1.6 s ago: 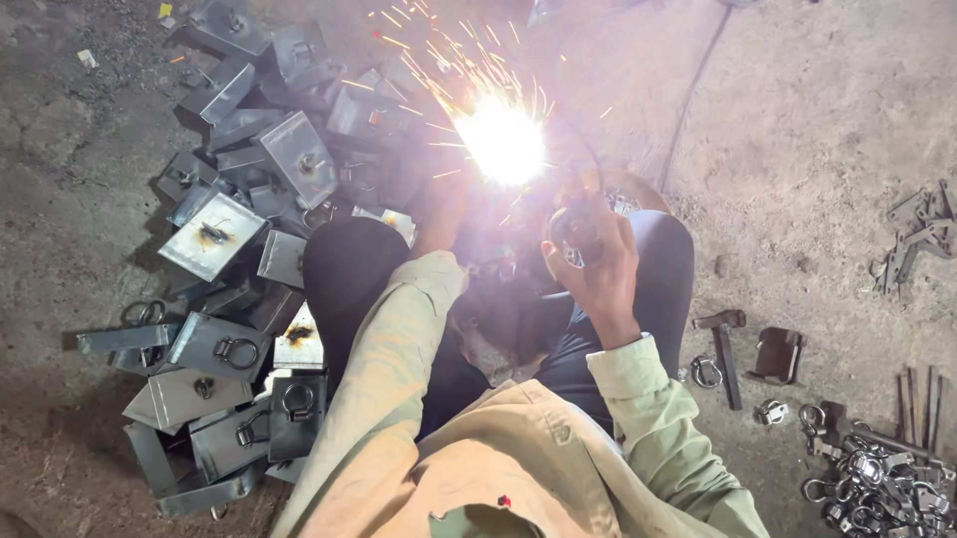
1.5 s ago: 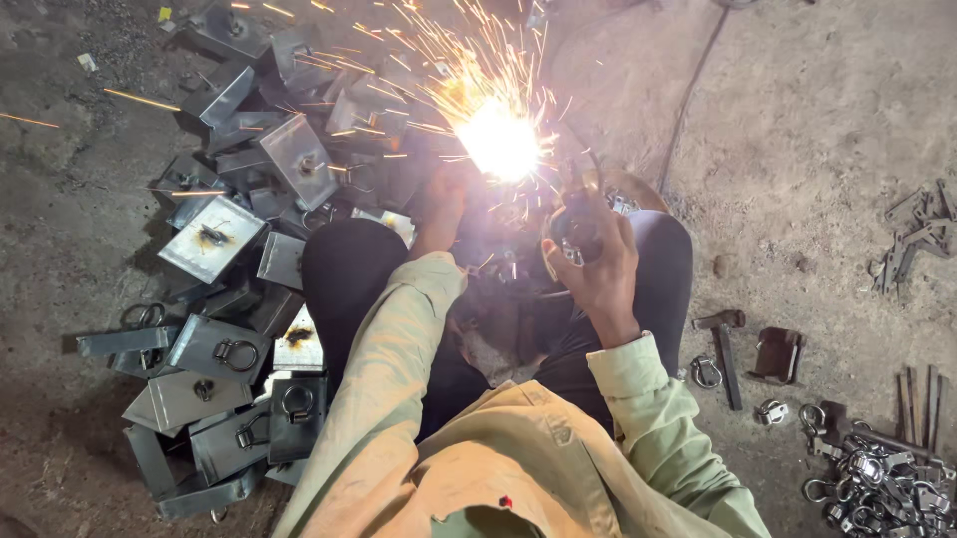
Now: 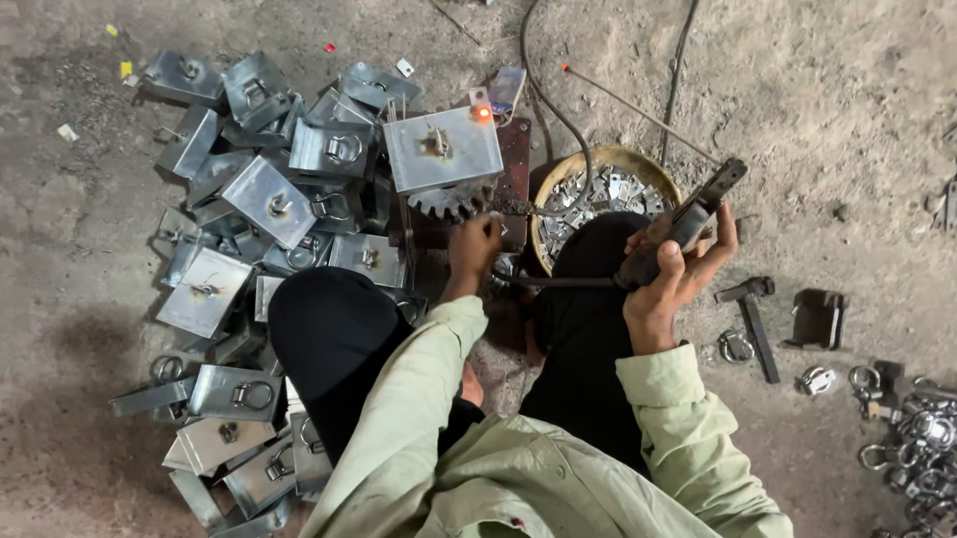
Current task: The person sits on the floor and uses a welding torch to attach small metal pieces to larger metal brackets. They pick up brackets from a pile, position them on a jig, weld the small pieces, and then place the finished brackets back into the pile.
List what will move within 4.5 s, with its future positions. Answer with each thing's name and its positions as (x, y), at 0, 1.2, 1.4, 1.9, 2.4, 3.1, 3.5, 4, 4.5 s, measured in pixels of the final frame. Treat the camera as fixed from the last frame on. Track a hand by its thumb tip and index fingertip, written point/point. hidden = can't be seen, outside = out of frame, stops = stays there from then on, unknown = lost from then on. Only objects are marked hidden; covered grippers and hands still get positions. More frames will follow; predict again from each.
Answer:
welding electrode holder with rod: (680, 232) (669, 241) (675, 246) (684, 219) (741, 204) (785, 213) (794, 221) (800, 221) (787, 213)
handful of small metal tabs: hidden hidden hidden hidden hidden (599, 163) (608, 165) (608, 174) (594, 187)
left hand: (499, 215)/(493, 221) (450, 248)/(451, 236) (449, 261)/(444, 252) (476, 294)/(471, 298) (504, 251)/(508, 248) (616, 202)/(604, 150) (628, 198)/(618, 157) (622, 207)/(615, 168) (610, 222)/(600, 185)
right hand: (670, 239)/(725, 201) (658, 248)/(712, 213) (666, 253)/(722, 219) (672, 232)/(720, 198) (739, 214)/(776, 187) (834, 234)/(794, 206) (797, 239)/(792, 226) (806, 221)/(791, 222) (788, 231)/(789, 218)

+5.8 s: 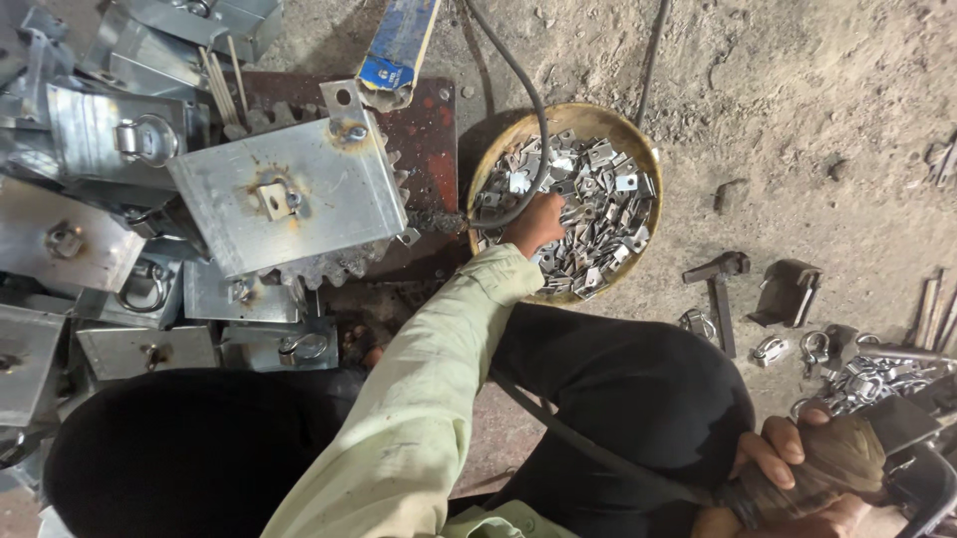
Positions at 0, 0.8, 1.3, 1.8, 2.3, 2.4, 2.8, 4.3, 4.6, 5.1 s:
welding electrode holder with rod: (830, 456) (843, 510) (792, 528) (756, 505) (756, 500) (755, 498) (760, 495) (472, 490) (475, 464) (470, 450)
handful of small metal tabs: (547, 212) (453, 307) (424, 326) (407, 345) (412, 370) stops
small metal tab with hole: hidden hidden hidden hidden hidden hidden hidden (324, 228) (315, 250) (314, 252)
left hand: (561, 227)/(557, 214) (455, 251)/(459, 242) (402, 257)/(414, 241) (395, 262)/(390, 248) (422, 262)/(423, 255) (411, 261)/(412, 255) (384, 261)/(391, 254) (323, 234)/(331, 232) (303, 259)/(312, 248) (298, 262)/(309, 254)
right hand: (856, 509)/(847, 443) outside/(833, 485) outside/(846, 498) outside/(816, 472) outside/(813, 468) outside/(812, 464) outside/(819, 459) (437, 507)/(518, 480) (435, 483)/(511, 448) (431, 474)/(506, 438)

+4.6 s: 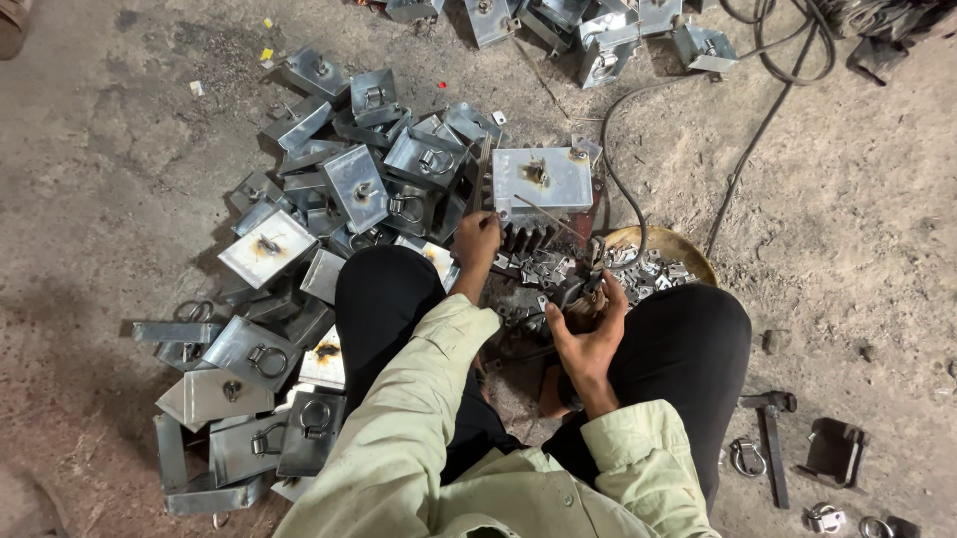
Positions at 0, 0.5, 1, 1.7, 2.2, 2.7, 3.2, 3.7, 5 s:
welding electrode holder with rod: (583, 287) (581, 280) (581, 280) (591, 282) (572, 286) (657, 281) (637, 285) (650, 295) (621, 283)
steel bracket with welded tabs: (541, 178) (541, 178) (541, 178) (541, 178) (541, 178) (541, 178) (539, 171) (544, 196) (513, 180)
small metal tab with hole: (502, 215) (503, 214) (506, 211) hidden hidden (506, 212) (497, 206) (566, 239) hidden
left hand: (497, 214)/(499, 217) (496, 212)/(497, 218) (500, 214)/(497, 215) (507, 220)/(503, 220) (505, 220)/(501, 221) (497, 212)/(494, 212) (489, 158)/(473, 147) (490, 213)/(490, 222) (496, 219)/(499, 216)
right hand: (551, 305)/(608, 274) (549, 303)/(606, 271) (550, 302)/(605, 268) (557, 294)/(608, 261) (542, 299)/(586, 255) (664, 273)/(688, 253) (672, 279)/(630, 253) (693, 289)/(650, 267) (585, 309)/(654, 262)

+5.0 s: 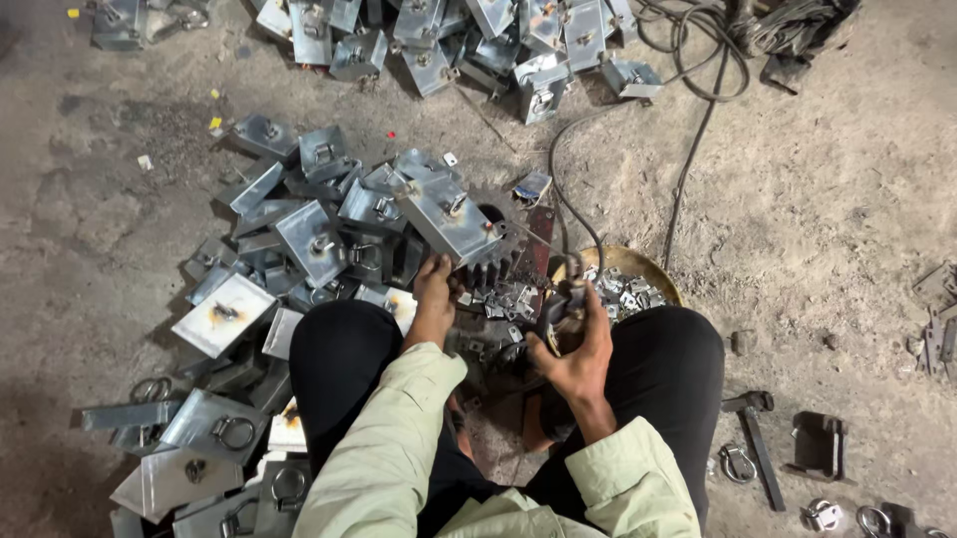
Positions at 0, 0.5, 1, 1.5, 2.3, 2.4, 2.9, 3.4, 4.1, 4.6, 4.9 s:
welding electrode holder with rod: (565, 306) (542, 322) (540, 315) (543, 312) (593, 296) (597, 294) (603, 298) (601, 302) (587, 292) (578, 287) (569, 291)
steel bracket with welded tabs: (452, 218) (439, 208) (445, 214) (440, 210) (450, 214) (452, 218) (430, 216) hidden hidden hidden hidden
small steel bracket: (283, 333) (283, 333) (283, 333) (283, 333) (283, 333) (283, 333) (283, 333) (299, 335) (315, 337) (217, 255) (217, 255)
left hand: (447, 256)/(450, 252) (454, 253)/(457, 250) (464, 257)/(462, 250) (455, 252)/(457, 248) (453, 249)/(451, 241) (455, 251)/(451, 240) (445, 241)/(444, 236) (228, 165)/(189, 146) (293, 357)/(286, 352) (312, 216)/(274, 219) (317, 224)/(316, 238)
right hand: (535, 336)/(592, 283) (516, 340)/(561, 279) (518, 335)/(559, 275) (516, 334)/(557, 274) (552, 316)/(615, 281) (557, 314)/(616, 282) (570, 315)/(618, 286) (570, 324)/(612, 293) (566, 311)/(598, 277) (563, 300)/(594, 264) (558, 302)/(588, 274)

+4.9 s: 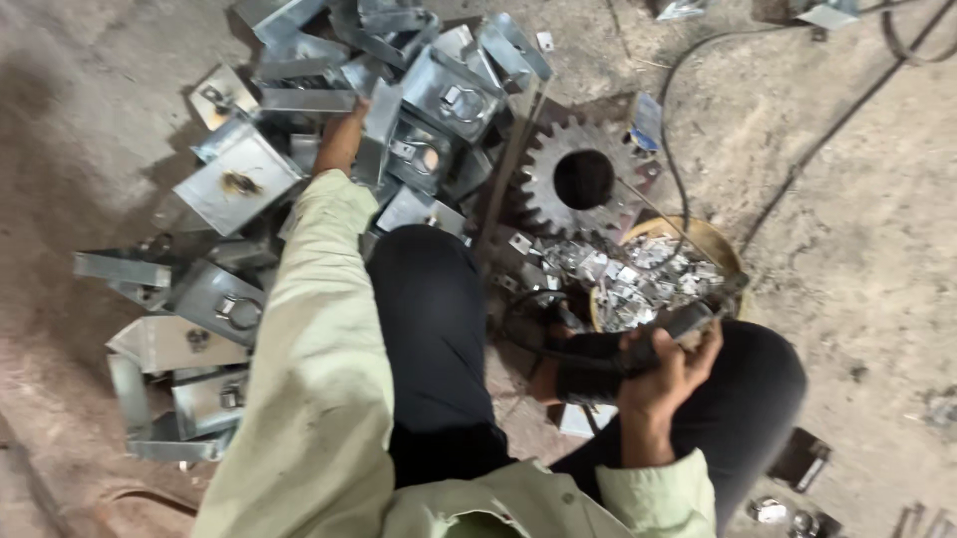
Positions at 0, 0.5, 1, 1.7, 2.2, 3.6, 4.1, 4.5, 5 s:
welding electrode holder with rod: (676, 326) (704, 355) (720, 346) (716, 356) (733, 356) (739, 345) (724, 349) (697, 330) (695, 322)
galvanized steel bracket with ring: (377, 131) (443, 110) (463, 185) (633, 179) (620, 192) (617, 182) stops
left hand: (362, 100)/(355, 115) (467, 118)/(458, 114) (457, 159)/(449, 151) (565, 149)/(523, 103) (548, 171)/(529, 155) (568, 242)/(569, 237) (560, 241)/(562, 239) (555, 231)/(556, 220) (568, 230)/(565, 224)
right hand: (662, 339)/(705, 310) (678, 368)/(726, 335) (700, 359)/(732, 329) (697, 367)/(736, 337) (713, 369)/(746, 338) (723, 356)/(752, 327) (704, 360)/(735, 333) (673, 341)/(712, 318) (665, 337)/(709, 313)

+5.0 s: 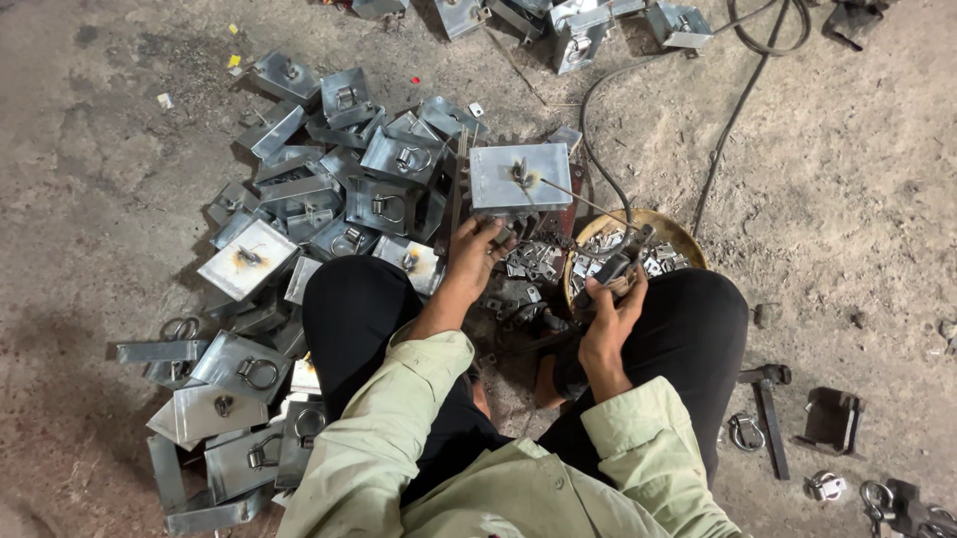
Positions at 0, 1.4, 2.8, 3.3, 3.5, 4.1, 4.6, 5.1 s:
welding electrode holder with rod: (616, 266) (607, 267) (554, 273) (554, 277) (563, 277) (571, 268) (554, 275) (629, 265)
small metal tab with hole: (502, 227) (488, 211) (486, 206) (489, 210) hidden hidden hidden (488, 207)
left hand: (498, 224)/(497, 222) (488, 215)/(499, 231) (483, 211)/(491, 222) (487, 212)/(489, 215) (483, 215)/(486, 218) (486, 226)/(483, 222) (487, 221)/(485, 225) (481, 204)/(483, 220)
right hand: (592, 284)/(629, 258) (580, 289)/(623, 257) (525, 303)/(578, 250) (528, 302)/(574, 251) (528, 299)/(574, 248) (544, 290)/(584, 248) (524, 299)/(567, 244) (656, 260)/(624, 246)

